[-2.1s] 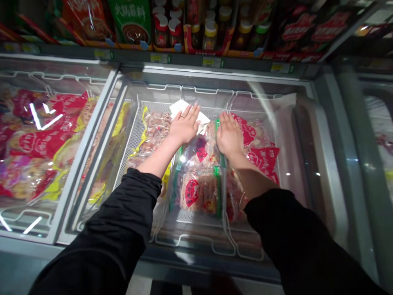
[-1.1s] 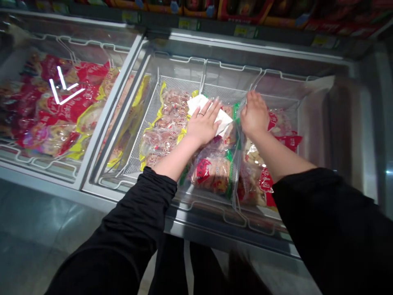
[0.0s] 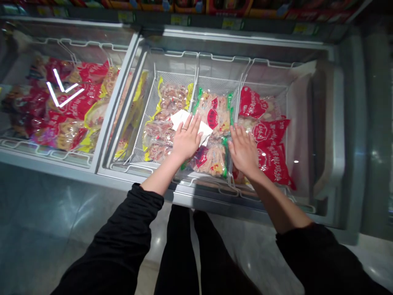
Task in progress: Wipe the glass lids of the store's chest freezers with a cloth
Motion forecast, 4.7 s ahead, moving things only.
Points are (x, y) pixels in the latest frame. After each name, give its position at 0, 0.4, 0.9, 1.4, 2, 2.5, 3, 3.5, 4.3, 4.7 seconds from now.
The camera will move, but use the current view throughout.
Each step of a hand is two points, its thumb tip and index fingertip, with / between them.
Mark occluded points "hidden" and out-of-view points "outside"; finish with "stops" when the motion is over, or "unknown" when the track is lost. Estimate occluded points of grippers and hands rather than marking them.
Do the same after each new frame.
white wiping cloth: (192, 126) (200, 149) (201, 168) (197, 177) (212, 179) (208, 180) (209, 175) (214, 161) (224, 168) (215, 160)
left hand: (201, 133)/(200, 117) (208, 158)/(207, 141) (210, 178)/(209, 159) (207, 191)/(208, 172) (218, 189)/(224, 172) (214, 191)/(220, 173) (216, 185)/(218, 167) (224, 172)/(226, 154) (235, 182)/(235, 162) (228, 170)/(229, 151)
right hand: (230, 141)/(229, 125) (230, 154)/(231, 136) (225, 179)/(229, 161) (229, 184)/(229, 165) (242, 193)/(231, 175) (255, 193)/(244, 175) (251, 192)/(242, 171) (252, 186)/(246, 167) (253, 183)/(247, 164) (251, 174)/(245, 154)

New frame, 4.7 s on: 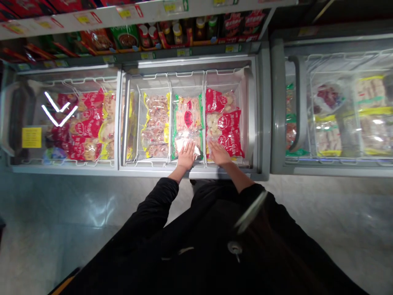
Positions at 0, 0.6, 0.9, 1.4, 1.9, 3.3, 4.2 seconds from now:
white wiping cloth: (188, 149) (190, 146) (192, 136) (194, 136) (190, 138) (186, 116) (190, 120)
left hand: (197, 153)/(196, 142) (198, 152)/(197, 140) (197, 144)/(199, 133) (200, 142)/(202, 133) (198, 145)/(196, 134) (194, 122)/(192, 112) (198, 125)/(194, 116)
right hand: (212, 153)/(207, 142) (210, 151)/(207, 142) (211, 150)/(207, 141) (208, 145)/(203, 134) (205, 138)/(203, 128) (203, 123)/(203, 112) (205, 120)/(204, 110)

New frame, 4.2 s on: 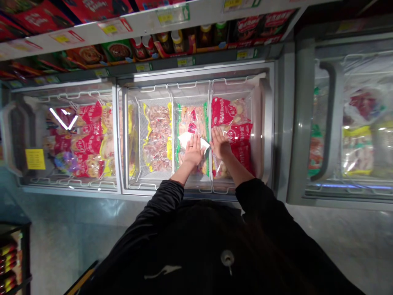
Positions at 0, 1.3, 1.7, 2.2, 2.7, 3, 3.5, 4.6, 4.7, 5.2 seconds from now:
white wiping cloth: (194, 142) (193, 126) (194, 132) (189, 132) (187, 123) (193, 119) (195, 121) (191, 118) (190, 112) (191, 112)
left hand: (204, 148)/(199, 136) (203, 131)/(198, 120) (204, 137)/(200, 125) (200, 133)/(191, 124) (198, 127)/(192, 117) (204, 124)/(199, 113) (206, 124)/(202, 112) (202, 122)/(197, 111) (200, 116)/(195, 105) (201, 116)/(197, 105)
right hand: (211, 142)/(210, 130) (211, 142)/(211, 130) (211, 142)/(211, 130) (211, 142)/(211, 130) (211, 142)/(210, 130) (211, 142)/(211, 130) (213, 142)/(211, 128) (208, 121)/(207, 109) stops

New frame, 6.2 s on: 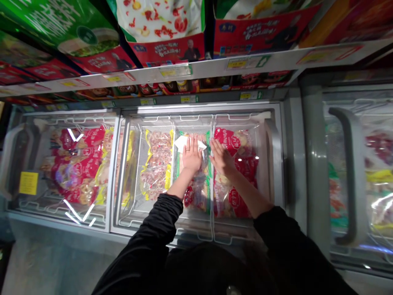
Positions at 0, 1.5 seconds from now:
white wiping cloth: (190, 145) (190, 126)
left hand: (200, 150)/(196, 138) (200, 130)/(196, 119)

